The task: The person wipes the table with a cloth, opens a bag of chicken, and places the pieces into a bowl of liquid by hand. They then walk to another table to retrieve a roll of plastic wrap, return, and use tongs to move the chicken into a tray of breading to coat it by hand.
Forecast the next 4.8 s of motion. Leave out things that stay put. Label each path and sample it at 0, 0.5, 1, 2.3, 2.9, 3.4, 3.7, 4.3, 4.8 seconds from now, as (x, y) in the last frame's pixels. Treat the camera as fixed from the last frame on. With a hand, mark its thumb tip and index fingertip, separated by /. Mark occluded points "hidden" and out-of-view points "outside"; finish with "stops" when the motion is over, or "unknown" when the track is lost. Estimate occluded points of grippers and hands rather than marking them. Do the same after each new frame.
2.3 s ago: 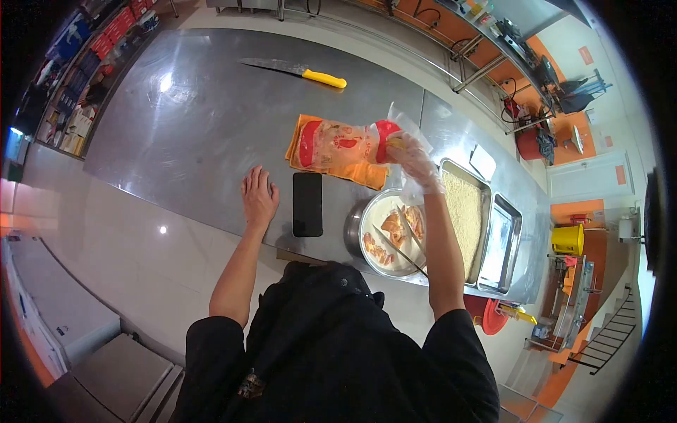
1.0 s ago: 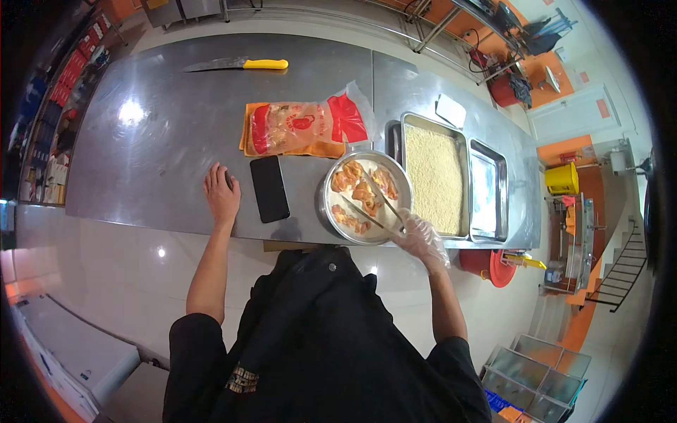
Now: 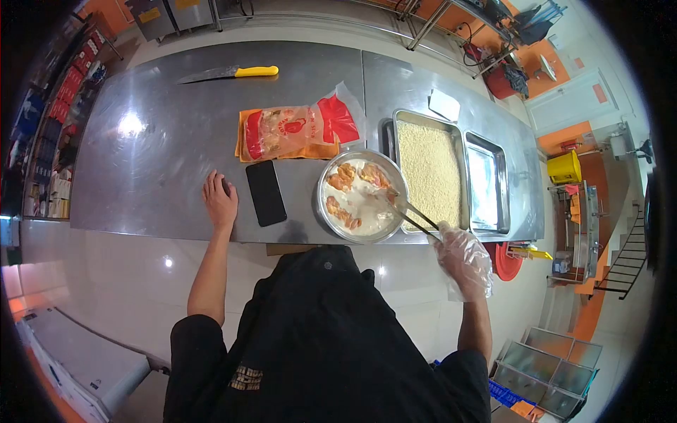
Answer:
metal tongs: (415, 216) (411, 204) (402, 219) (422, 208) (417, 221) (470, 208) (464, 200) (462, 193) (475, 192)
raw chicken piece: (341, 213) (341, 213) (341, 213) (341, 213) (356, 222) (389, 200) (383, 195) (381, 187) (383, 184)
right hand: (439, 237)/(446, 233) (443, 227)/(446, 225) (435, 233)/(437, 232) (449, 203)/(442, 196) (446, 208)/(444, 205) (497, 193)/(499, 185) (493, 183)/(494, 176) (491, 174)/(495, 167) (506, 178)/(502, 170)

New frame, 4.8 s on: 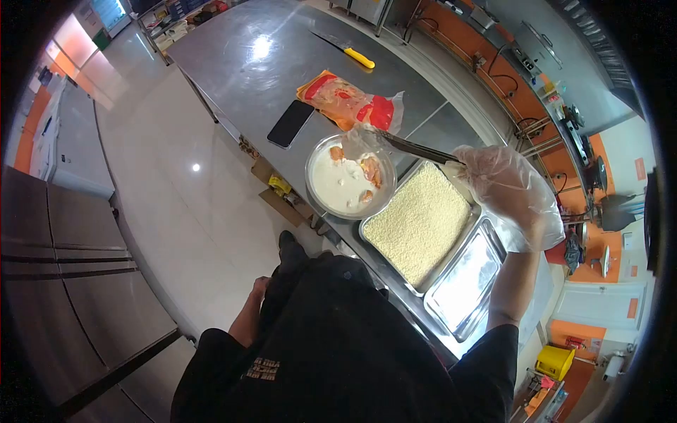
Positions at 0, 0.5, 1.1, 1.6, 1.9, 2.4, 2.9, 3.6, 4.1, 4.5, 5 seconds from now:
metal tongs: (415, 149) (417, 161) (413, 167) (415, 157) (394, 141) (379, 139) (380, 145) (403, 145) (414, 188) (431, 197) (474, 229)
raw chicken piece: (360, 142) (370, 151) (376, 160) (373, 149) (352, 135) (344, 139) (345, 146) (355, 137) (369, 179) (377, 180) (424, 220)
right hand: (461, 165)/(465, 166) (458, 172)/(465, 182) (450, 183)/(455, 178) (454, 172)/(455, 176) (433, 150)/(440, 151) (420, 147)/(421, 145) (423, 160)/(428, 157) (455, 160)/(455, 159) (463, 213)/(460, 208) (484, 230)/(481, 223) (504, 249)/(508, 236)

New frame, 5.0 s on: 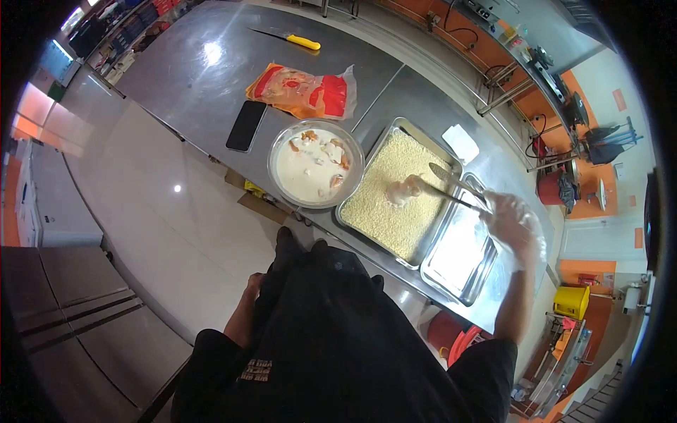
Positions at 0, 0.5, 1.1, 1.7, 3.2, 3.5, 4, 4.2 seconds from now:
metal tongs: (455, 190) (321, 175) (333, 195) stops
left hand: (269, 274)/(268, 274) (266, 273)/(266, 275) (265, 271)/(266, 273) (260, 254)/(261, 257) unknown
right hand: (491, 207)/(492, 192) (352, 188)/(367, 180) (394, 226)/(420, 215) (425, 194)/(431, 198) unknown

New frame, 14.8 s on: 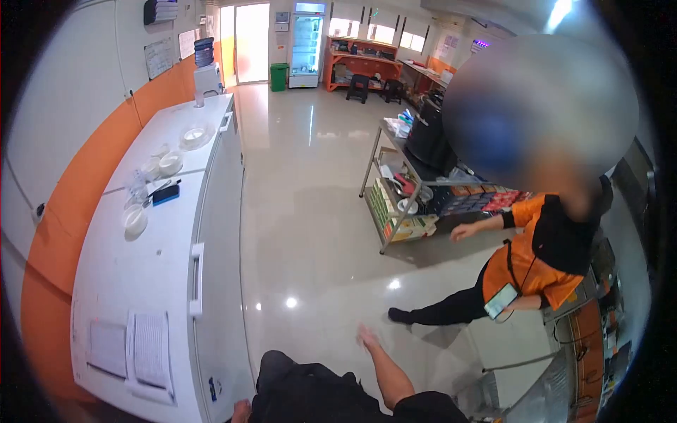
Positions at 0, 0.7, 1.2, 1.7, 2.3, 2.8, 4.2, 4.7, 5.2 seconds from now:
left hand: (250, 396)/(249, 394) (235, 213)/(237, 217) (244, 183)/(244, 187) (242, 142)/(241, 145) (266, 119)/(265, 122) (280, 102)/(279, 104) (337, 78)/(336, 79) (355, 74)/(354, 76) (363, 77)/(362, 79)
right hand: (356, 328)/(360, 320) (331, 232)/(330, 240) (336, 135)/(334, 128) (326, 118)/(322, 116) (314, 126)/(315, 129) (324, 99)/(323, 101) (365, 84)/(362, 86) (383, 86)/(380, 89) (393, 83)/(391, 85)

